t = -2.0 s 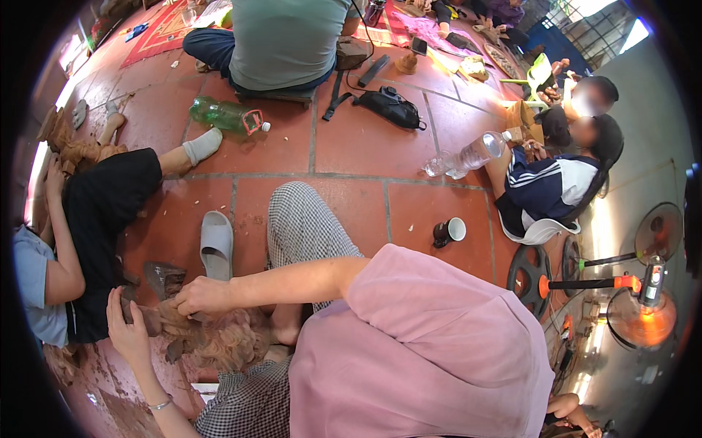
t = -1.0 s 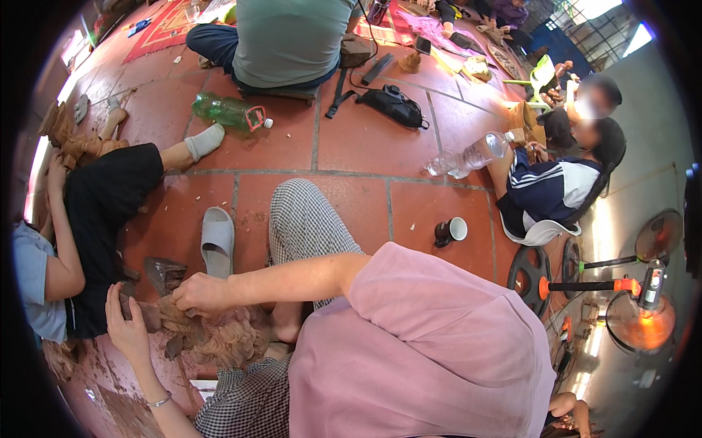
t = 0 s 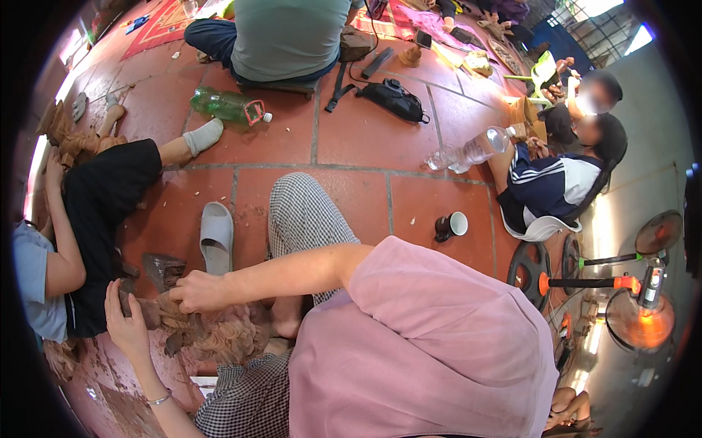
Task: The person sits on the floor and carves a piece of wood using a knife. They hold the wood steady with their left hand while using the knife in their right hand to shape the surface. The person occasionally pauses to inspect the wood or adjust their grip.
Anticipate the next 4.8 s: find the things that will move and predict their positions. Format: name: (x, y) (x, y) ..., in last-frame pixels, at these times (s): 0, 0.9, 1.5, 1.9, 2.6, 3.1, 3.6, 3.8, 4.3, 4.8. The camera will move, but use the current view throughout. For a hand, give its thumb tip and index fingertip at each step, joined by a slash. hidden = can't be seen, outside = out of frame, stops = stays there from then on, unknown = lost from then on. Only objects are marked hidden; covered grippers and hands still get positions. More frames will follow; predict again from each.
carved wooden statue: (202, 325) (192, 333) (197, 340) stops
long dark carving knife: hidden (231, 263) (225, 279) (222, 274) (240, 267) (234, 269) (241, 264) (243, 268) (242, 269) hidden
left hand: (124, 297)/(114, 281) (132, 288)/(117, 275) stops
right hand: (201, 313)/(191, 309) (206, 287)/(202, 281) (211, 298)/(209, 291) (208, 296)/(203, 289) (222, 296)/(227, 289) (218, 295)/(217, 288) (222, 294)/(222, 287) (220, 296)/(221, 289) (225, 295)/(222, 289) (216, 297)/(214, 304)

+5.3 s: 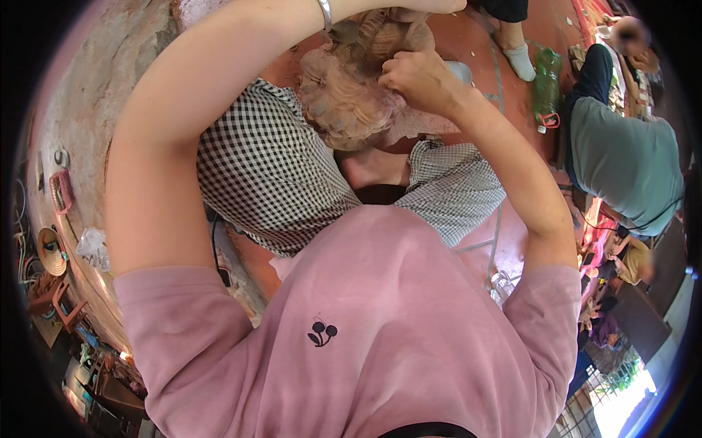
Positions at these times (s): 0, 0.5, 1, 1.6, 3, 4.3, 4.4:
carved wooden statue: (358, 72) (358, 72) (363, 73) (370, 65) (355, 73) stops
long dark carving knife: hidden hidden hidden (370, 101) hidden (447, 100) (455, 94)
left hand: outside outside (462, 0)/outside outside outside stops
right hand: (403, 87)/(387, 84) (401, 82)/(387, 75) (394, 89)/(380, 84) (386, 95)/(380, 84) (394, 84)/(379, 77) (416, 77)/(419, 70) (422, 74)/(424, 65)

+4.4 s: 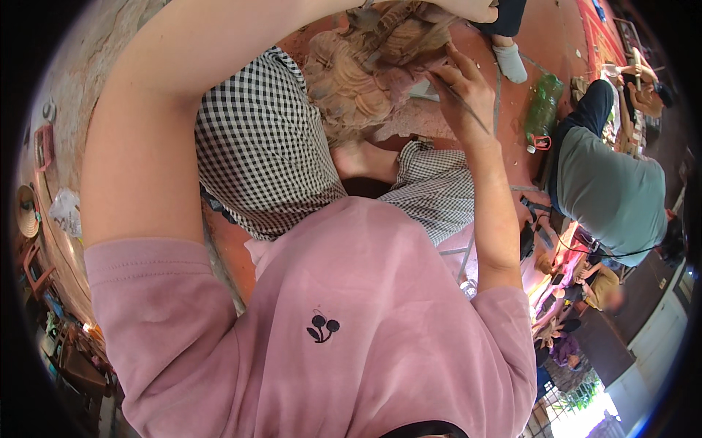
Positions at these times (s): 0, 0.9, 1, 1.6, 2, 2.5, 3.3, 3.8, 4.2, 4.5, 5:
carved wooden statue: (369, 62) (370, 62) (371, 61) (372, 63) (372, 61) (367, 65) (371, 67) (370, 66) (388, 62) (404, 65) (404, 68)
long dark carving knife: (461, 101) (434, 90) (455, 94) (446, 91) (465, 88) (450, 100) (463, 105) (458, 129) (434, 125) (425, 116) (443, 109)
left hand: (488, 6)/outside (489, 8)/outside (489, 6)/outside (492, 7)/outside (490, 6)/outside (489, 7)/outside (490, 8)/outside (485, 7)/outside (478, 3)/outside (477, 5)/outside outside
right hand: (432, 75)/(435, 67) (420, 68)/(429, 64) (426, 65)/(434, 61) (424, 70)/(431, 67) (430, 71)/(434, 67) (425, 72)/(431, 67) (428, 78)/(432, 73) (427, 99)/(432, 101) (413, 89)/(415, 90) (411, 82)/(418, 82) (415, 82)/(419, 79)

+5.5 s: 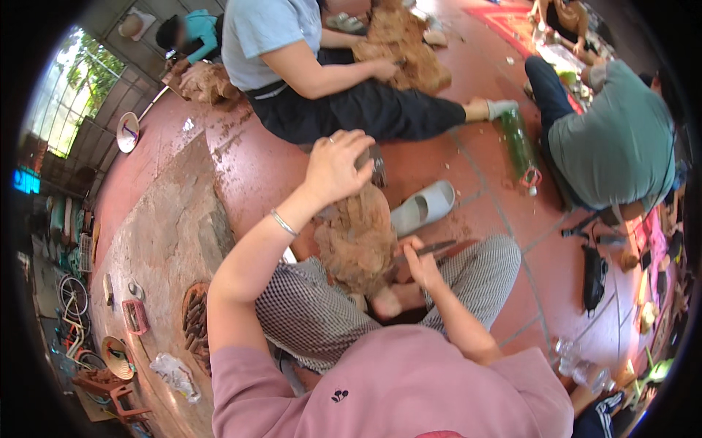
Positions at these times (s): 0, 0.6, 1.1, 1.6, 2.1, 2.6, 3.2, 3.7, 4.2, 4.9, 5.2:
long dark carving knife: (429, 249) (412, 244) (423, 244) (445, 244) (443, 247) (420, 246) (424, 240) (429, 229) (426, 228) (433, 228) (415, 237)
right hand: (406, 244)/(401, 248) (410, 246)/(415, 227) (413, 243)/(401, 239) (426, 235)/(425, 229) (410, 238)/(417, 238) (392, 233)/(399, 232) (391, 228)/(396, 227) (394, 225)/(400, 226) (391, 225)/(398, 225) (393, 226)/(399, 224) (389, 226)/(392, 221)

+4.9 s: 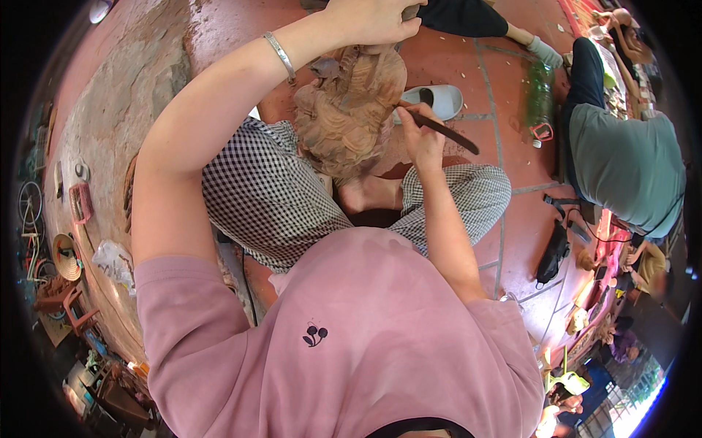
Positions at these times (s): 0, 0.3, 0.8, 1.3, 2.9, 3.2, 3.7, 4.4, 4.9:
long dark carving knife: (441, 129) (419, 130) (422, 127) (410, 141) (417, 127) (403, 127) (440, 124) (421, 126) (428, 117)
right hand: (396, 109)/(403, 110) (392, 108)/(398, 104) (398, 105)/(402, 103) (392, 109)/(396, 110) (388, 105)/(394, 100) (392, 103)/(398, 100) (400, 103)/(403, 96) (391, 97)/(394, 93) (391, 94)/(396, 88)

